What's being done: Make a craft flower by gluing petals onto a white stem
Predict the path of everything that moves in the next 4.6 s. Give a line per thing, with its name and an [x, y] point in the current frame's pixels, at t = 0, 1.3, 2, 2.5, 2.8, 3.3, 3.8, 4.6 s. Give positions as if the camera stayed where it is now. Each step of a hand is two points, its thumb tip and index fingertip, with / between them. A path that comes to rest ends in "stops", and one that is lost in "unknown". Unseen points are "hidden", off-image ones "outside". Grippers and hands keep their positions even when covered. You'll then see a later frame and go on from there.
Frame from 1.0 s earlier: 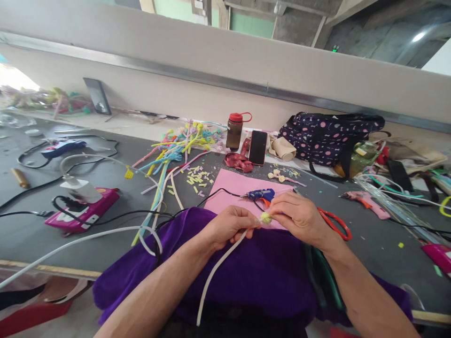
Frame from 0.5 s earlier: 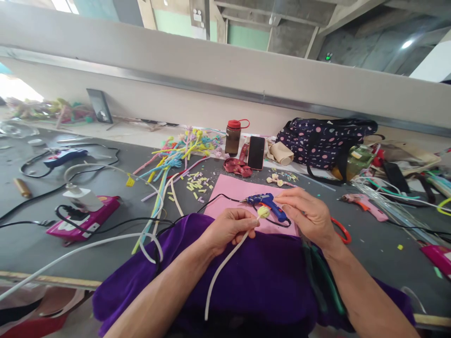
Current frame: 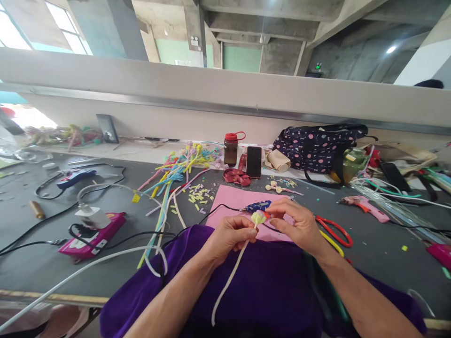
left hand: [257, 231]/[254, 233] [259, 231]/[257, 234] [260, 233]/[258, 236] [258, 229]/[256, 233] [251, 222]/[248, 228] [256, 229]/[254, 231] [255, 228]/[256, 228] [252, 223]/[251, 225]
right hand: [271, 222]/[267, 215] [268, 223]/[268, 230] [267, 221]/[268, 230] [275, 215]/[268, 226] [271, 215]/[265, 227] [263, 224]/[263, 230] [262, 230]/[261, 229] [264, 232]/[264, 234]

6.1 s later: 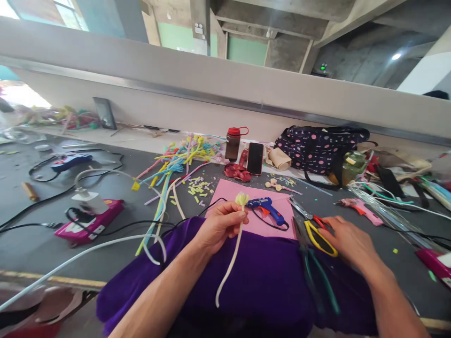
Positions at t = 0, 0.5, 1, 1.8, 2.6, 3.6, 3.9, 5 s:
pale yellow craft flower on white stem: [235, 249] [246, 237] [248, 239] [252, 232] [255, 238] [254, 241] [254, 241] [253, 245]
scissors with yellow and red handles: [314, 226] [313, 224] [328, 219] [256, 231] stops
left hand: [247, 214]/[241, 216] [238, 211]/[238, 213] [241, 214]/[242, 216] [247, 214]/[249, 215] [250, 217]/[252, 220] [249, 217]/[250, 219] [249, 217]/[250, 219] [245, 214]/[246, 215]
right hand: [321, 229]/[321, 224] [328, 236]/[325, 220] [318, 231]/[323, 205] [258, 244]/[260, 210] [255, 242]/[257, 213] [254, 240]/[256, 214] stops

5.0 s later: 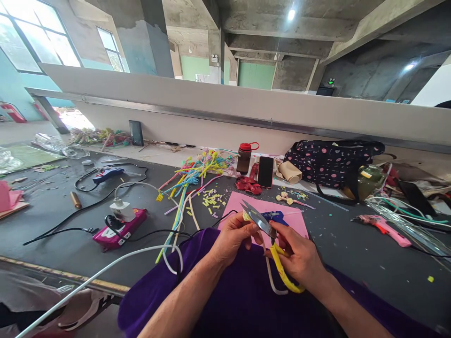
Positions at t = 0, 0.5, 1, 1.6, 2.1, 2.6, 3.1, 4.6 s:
pale yellow craft flower on white stem: [267, 257] [262, 253] [260, 252] [250, 265] [256, 262] [255, 263] [255, 264] [263, 263]
scissors with yellow and red handles: [273, 240] [286, 236] [290, 233] [286, 233] [284, 234] [283, 236] [282, 236] [280, 239]
left hand: [259, 225]/[260, 227] [257, 222]/[258, 226] [256, 221]/[259, 225] [252, 221]/[254, 225] [257, 225]/[252, 230] stops
right hand: [269, 251]/[270, 225] [278, 243]/[279, 219] [282, 242]/[283, 217] [278, 241]/[278, 218] [277, 242]/[277, 219] [275, 245]/[275, 221] stops

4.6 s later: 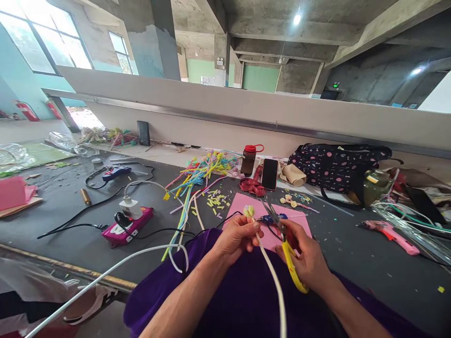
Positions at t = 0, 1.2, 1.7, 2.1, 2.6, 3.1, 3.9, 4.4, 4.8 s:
pale yellow craft flower on white stem: [269, 264] [260, 271] [256, 269] [249, 267] [255, 267] [265, 265] [262, 268] [265, 271] [268, 255]
scissors with yellow and red handles: [285, 241] [280, 239] [288, 234] [289, 233] [288, 232] [286, 233] [317, 233] [317, 238] [316, 240]
left hand: [262, 225]/[257, 229] [264, 231]/[259, 236] [262, 226]/[258, 232] [258, 221]/[260, 226] [257, 219]/[260, 224] [258, 219]/[262, 224] [260, 224]/[266, 230] [264, 227]/[270, 232] [254, 218]/[261, 215]
right hand: [280, 247]/[281, 224] [282, 244]/[280, 223] [283, 239]/[286, 218] [282, 239]/[284, 218] [281, 237]/[283, 218] [280, 238]/[281, 218] [315, 233]/[316, 222] [312, 233]/[307, 221] [256, 228]/[256, 236]

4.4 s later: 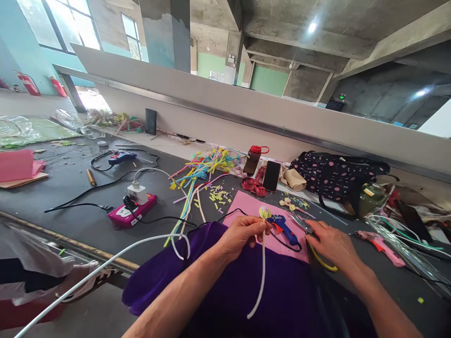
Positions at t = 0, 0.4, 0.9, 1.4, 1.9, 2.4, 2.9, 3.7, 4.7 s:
pale yellow craft flower on white stem: [264, 263] [268, 249] [286, 248] [276, 251] [281, 255] [266, 231] [259, 229] [235, 248] [252, 259]
left hand: [267, 223]/[271, 228] [258, 214]/[263, 212] [264, 221]/[268, 220] [266, 223]/[265, 227] [267, 225]/[265, 230] [250, 209]/[248, 213] [246, 208]/[242, 214] [245, 210]/[242, 212] [262, 228]/[255, 229]
right hand: [308, 235]/[303, 223] [258, 224]/[257, 231] [271, 224]/[273, 235] [268, 228]/[263, 237] [267, 227]/[262, 239] [266, 230]/[265, 241] [262, 235]/[262, 246] [307, 231]/[300, 233] unknown

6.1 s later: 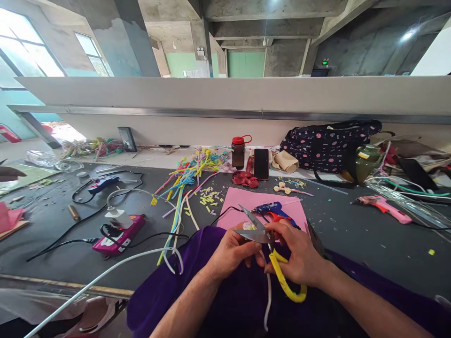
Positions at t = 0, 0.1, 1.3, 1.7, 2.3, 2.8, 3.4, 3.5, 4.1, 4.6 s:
pale yellow craft flower on white stem: [268, 281] [268, 281] [267, 279] [267, 278] [258, 275] stops
scissors with yellow and red handles: [273, 247] [272, 247] [272, 247] [272, 246] [283, 238] [281, 240] [274, 239] stops
left hand: [263, 245]/[265, 241] [263, 245]/[264, 244] [262, 246]/[263, 247] [262, 245]/[263, 248] [258, 238]/[256, 240] [256, 235]/[255, 236] stops
right hand: [267, 266]/[266, 229] [267, 266]/[265, 230] [267, 262]/[264, 230] [268, 260]/[264, 231] [275, 248]/[272, 221] [273, 252]/[272, 222] [269, 251]/[270, 223] stops

